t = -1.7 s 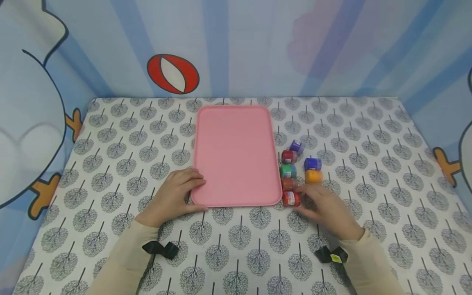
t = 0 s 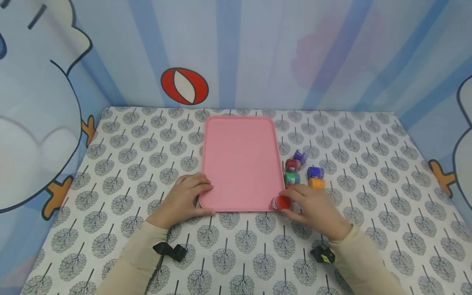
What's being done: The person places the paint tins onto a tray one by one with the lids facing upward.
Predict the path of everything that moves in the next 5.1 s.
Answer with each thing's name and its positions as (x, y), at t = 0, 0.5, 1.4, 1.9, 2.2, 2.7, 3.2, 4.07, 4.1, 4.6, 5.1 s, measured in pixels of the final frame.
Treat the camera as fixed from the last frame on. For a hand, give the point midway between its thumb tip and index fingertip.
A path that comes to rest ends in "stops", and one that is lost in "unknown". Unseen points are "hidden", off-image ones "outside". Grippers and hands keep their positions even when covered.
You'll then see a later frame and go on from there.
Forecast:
bright red paint tin: (281, 203) (268, 202) (254, 201) stops
right hand: (277, 198) (264, 198) (250, 195) (249, 195) (250, 195) (256, 191) (270, 187) (286, 188) (286, 188) (290, 189) (290, 191)

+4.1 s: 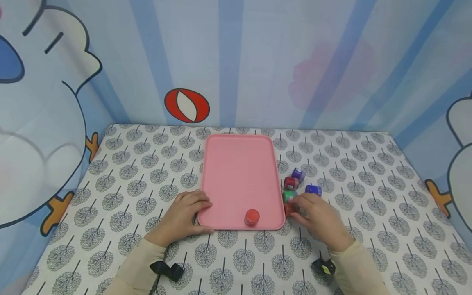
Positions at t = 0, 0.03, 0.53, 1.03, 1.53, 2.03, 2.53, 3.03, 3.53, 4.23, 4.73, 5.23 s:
brown paint tin: (291, 209) (291, 209) (291, 210) (292, 211) (292, 212) (293, 212) (292, 209) (282, 203) (274, 202) (264, 203) (259, 203) (256, 203)
right hand: (285, 204) (285, 204) (289, 205) (289, 207) (290, 208) (290, 209) (287, 205) (278, 199) (271, 199) (261, 199) (256, 199) (252, 200)

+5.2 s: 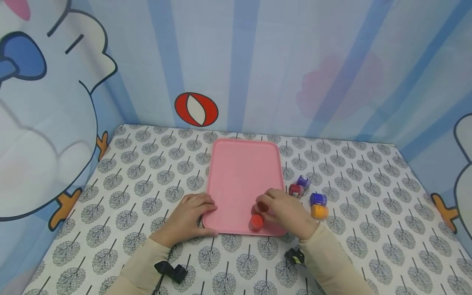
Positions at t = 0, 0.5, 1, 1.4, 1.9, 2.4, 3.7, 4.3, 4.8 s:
right hand: (257, 205) (256, 205) (255, 204) (257, 204) (261, 201) (268, 201) (291, 205) (295, 206) (295, 207)

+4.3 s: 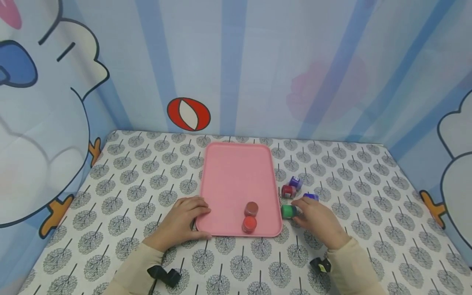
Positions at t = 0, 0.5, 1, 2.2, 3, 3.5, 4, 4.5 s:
green paint tin: (289, 211) (289, 212) (289, 212) (281, 203) (270, 200) (263, 199) (257, 198) (254, 197)
right hand: (288, 206) (288, 207) (286, 207) (275, 200) (265, 196) (259, 195) (253, 194) (250, 194)

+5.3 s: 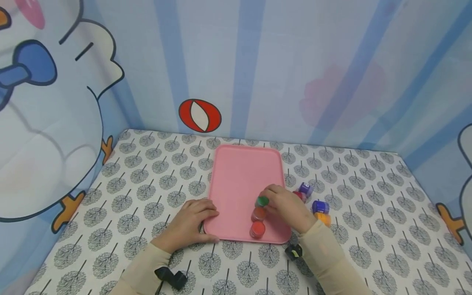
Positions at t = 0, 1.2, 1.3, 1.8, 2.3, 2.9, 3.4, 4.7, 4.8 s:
right hand: (259, 200) (271, 195) (272, 195) (279, 192) (286, 192) (293, 194) (295, 194) (292, 192) (292, 192)

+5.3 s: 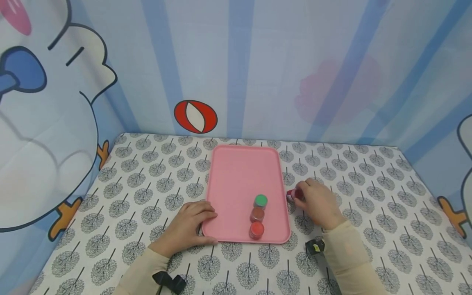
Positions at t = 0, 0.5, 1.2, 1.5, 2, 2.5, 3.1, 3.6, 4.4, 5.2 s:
dark red paint tin: (294, 194) (296, 193) (294, 191) (290, 191) (282, 191) (276, 191) (271, 190) (268, 189) (263, 188) (263, 188)
right hand: (290, 191) (291, 189) (288, 188) (283, 188) (277, 187) (272, 187) (266, 187) (263, 186) (258, 186) (259, 185)

